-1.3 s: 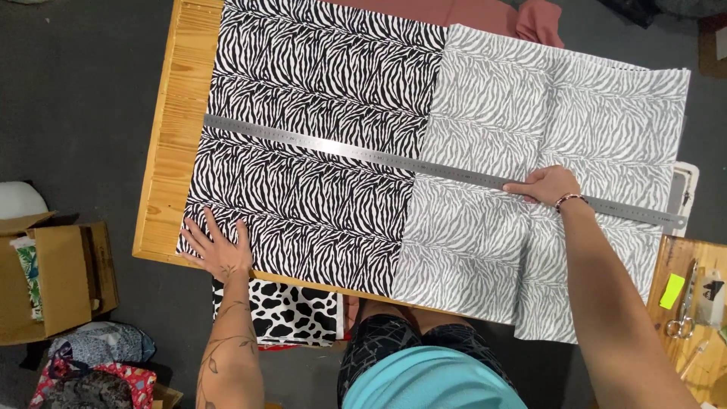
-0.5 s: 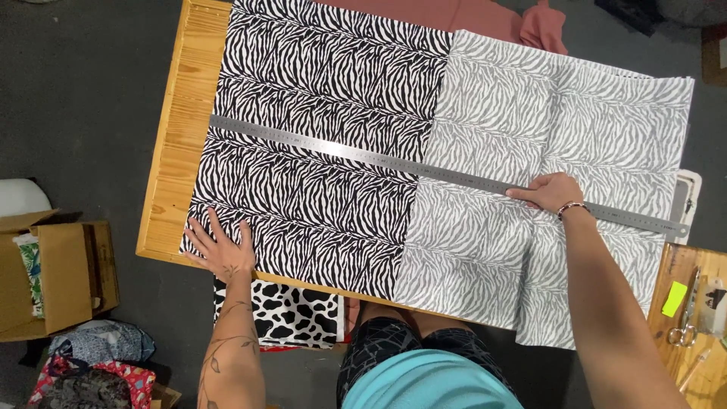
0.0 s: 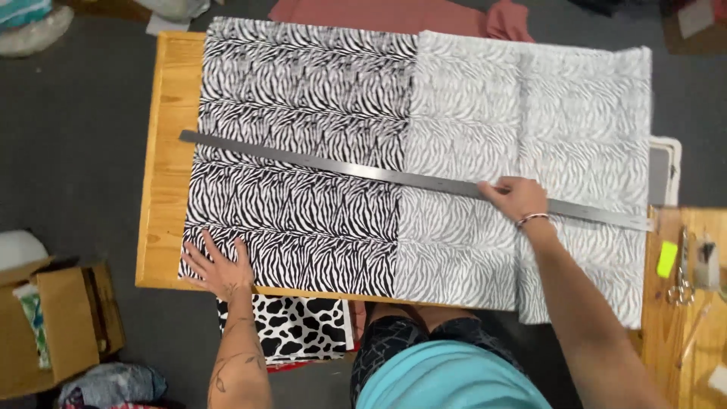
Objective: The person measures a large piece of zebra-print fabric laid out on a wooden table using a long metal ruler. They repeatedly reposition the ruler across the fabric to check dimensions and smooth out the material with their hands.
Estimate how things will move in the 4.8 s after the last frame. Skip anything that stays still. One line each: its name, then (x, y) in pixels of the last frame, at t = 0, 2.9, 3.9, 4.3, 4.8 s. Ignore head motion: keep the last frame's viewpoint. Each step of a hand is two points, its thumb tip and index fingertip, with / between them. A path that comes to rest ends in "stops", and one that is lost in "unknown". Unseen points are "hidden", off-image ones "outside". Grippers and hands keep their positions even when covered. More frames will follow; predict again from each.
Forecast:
long metal ruler: (413, 180) (436, 210) (429, 200) (417, 200) (398, 198)
left hand: (238, 238)/(204, 230) outside (328, 271)/(277, 238) (331, 275)/(280, 240) (336, 282)/(281, 242)
right hand: (477, 184)/(495, 195) (510, 257)/(533, 240) (500, 246)/(524, 232) (501, 247)/(525, 232) (502, 250)/(531, 230)

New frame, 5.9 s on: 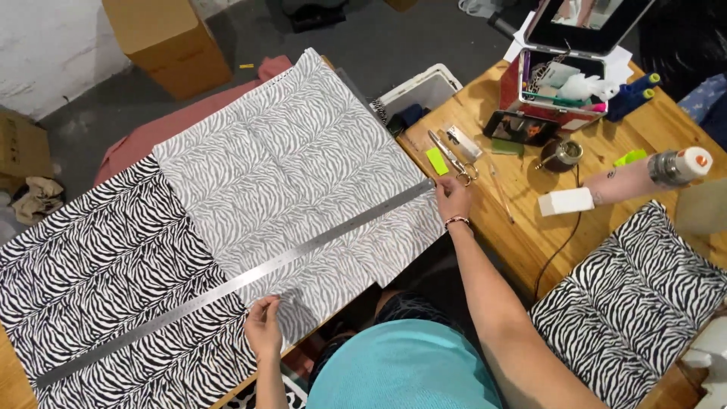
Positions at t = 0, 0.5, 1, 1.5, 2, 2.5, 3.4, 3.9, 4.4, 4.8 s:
neon yellow paper slip: (437, 161) (437, 161) (436, 155) (439, 154) (430, 168) (431, 170) (446, 162) (452, 154) stops
left hand: (274, 301)/(276, 301) (309, 311)/(249, 318) stops
right hand: (439, 183)/(436, 181) (428, 174)/(433, 157) (428, 174)/(435, 156) (429, 175)/(437, 152) (418, 191)/(423, 188) (417, 186)/(428, 177) (451, 171)/(445, 163) (436, 168)/(434, 167) (382, 224)/(382, 225) (379, 223)/(380, 223)

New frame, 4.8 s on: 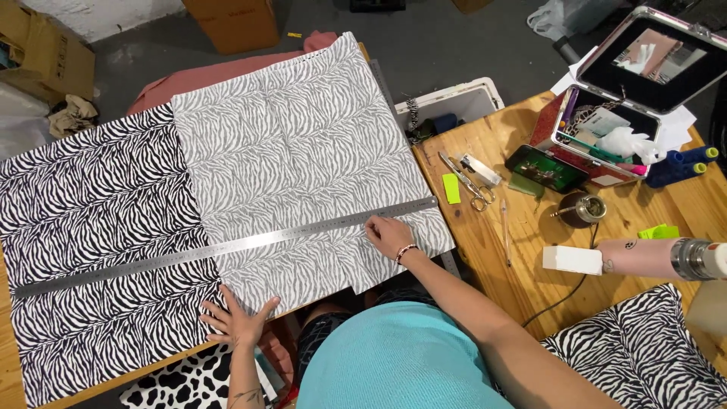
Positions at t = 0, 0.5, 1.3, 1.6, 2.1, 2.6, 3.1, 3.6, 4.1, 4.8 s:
long metal ruler: (235, 245) (235, 245) (220, 249) (217, 256) (125, 246) (111, 286) (106, 280) (124, 279) (101, 285) (101, 255)
large zebra-print fabric: (217, 210) (217, 210) (203, 214) (206, 217) (195, 220) (195, 220) (194, 218) (188, 219) (203, 214) (195, 218)
left hand: (277, 298)/(217, 287) (277, 298)/(217, 287) (258, 292)/(210, 289) (248, 296)/(206, 291) (193, 267)/(191, 263) (155, 295)/(154, 326) (171, 348)/(134, 372) (186, 368)/(145, 383) (150, 343)/(127, 359) (217, 263)/(179, 239)
right hand: (368, 231)/(369, 231) (366, 231)/(369, 233) (335, 252)/(341, 217) (328, 249)/(326, 233) (215, 315)/(219, 289) (282, 234)/(287, 205) (318, 194)/(316, 181) (263, 220)/(267, 208) (263, 219)/(269, 217) (411, 274)/(430, 273)

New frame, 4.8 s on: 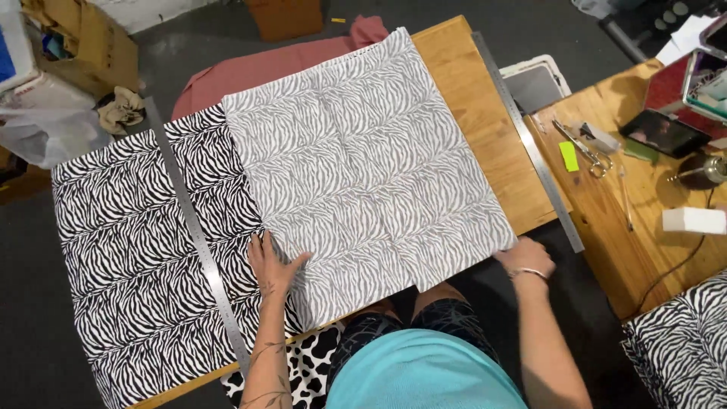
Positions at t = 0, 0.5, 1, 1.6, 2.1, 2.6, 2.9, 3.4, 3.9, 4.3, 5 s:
long metal ruler: (202, 248) (202, 248) (203, 275) (227, 257) (196, 267) (193, 266) (183, 269) (213, 264) (207, 275) (237, 262) (243, 257)
large zebra-print fabric: (278, 210) (280, 210) (316, 199) (311, 197) (309, 202) (308, 202) (301, 206) (307, 199) (317, 189) stops
left hand: (306, 253)/(266, 231) (315, 258)/(261, 232) (254, 270)/(198, 286) (242, 289)/(222, 276) (210, 302)/(193, 289) (206, 301)/(188, 290) (202, 304)/(178, 293) (235, 284)/(210, 277) (220, 290)/(198, 289) (244, 272)/(238, 268) (255, 270)/(233, 261)
right hand: (496, 257)/(512, 256) (364, 197)/(376, 177) (493, 132)/(494, 127) (371, 225)/(381, 189) (348, 235)/(349, 203) (394, 210)/(397, 175) (378, 220)/(385, 181) (376, 224)/(383, 184) (382, 220)/(388, 181) (383, 219)/(390, 180) (379, 220)/(382, 183)

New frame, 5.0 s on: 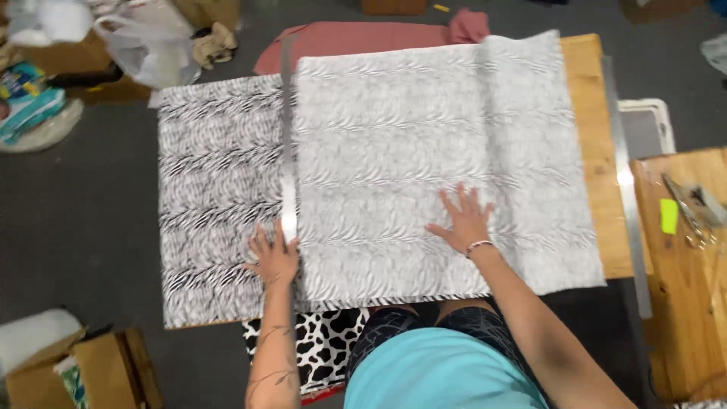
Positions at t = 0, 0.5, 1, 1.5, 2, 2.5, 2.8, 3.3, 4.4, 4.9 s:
long metal ruler: (290, 222) (274, 198) (272, 199) (272, 199) (255, 206) (256, 228) (257, 232) (256, 243) stops
large zebra-print fabric: (375, 180) (367, 191) (405, 175) (410, 175) (388, 172) (389, 177) (390, 180) (393, 191) (386, 185) (380, 185)
left hand: (295, 236)/(277, 221) (276, 240)/(256, 223) (313, 235)/(291, 222) (336, 241)/(283, 236) (301, 252)/(273, 242) (305, 249)/(272, 244) (308, 250)/(275, 244) (308, 263)/(290, 256) (307, 268)/(299, 269) (308, 266)/(296, 264)
right hand: (427, 227)/(442, 191) (445, 221)/(476, 183) (518, 201)/(532, 182) (528, 208)/(554, 184) (483, 235)/(495, 184) (516, 240)/(522, 183) (522, 244)/(526, 185) (525, 244)/(528, 185) (552, 247)/(550, 182) (547, 242)/(557, 189)

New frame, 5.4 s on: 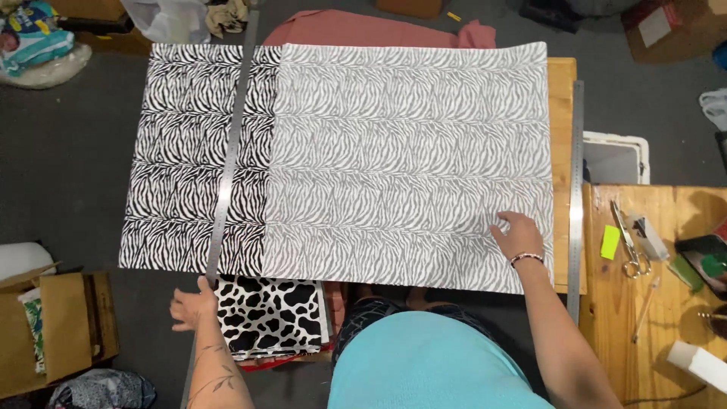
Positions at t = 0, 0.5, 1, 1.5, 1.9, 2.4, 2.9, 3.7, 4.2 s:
long metal ruler: (224, 204) (214, 214) (302, 152) (338, 201) (334, 195) (339, 195) (338, 194) (370, 196) (368, 197)
left hand: (200, 277)/(176, 290) (197, 276)/(211, 298) (235, 233)/(226, 260) (276, 202)/(247, 211) (263, 186)/(240, 192) (284, 206)/(267, 190) (293, 212)/(276, 193) (286, 221)/(260, 201) (271, 213)/(245, 200)
right hand: (491, 226)/(498, 214) (428, 224)/(428, 215) (391, 196)/(391, 182) (470, 198)/(469, 197) (485, 223)/(509, 209) (484, 225)/(507, 205) (484, 224)/(505, 206) (494, 228)/(513, 208) (418, 228)/(428, 183)

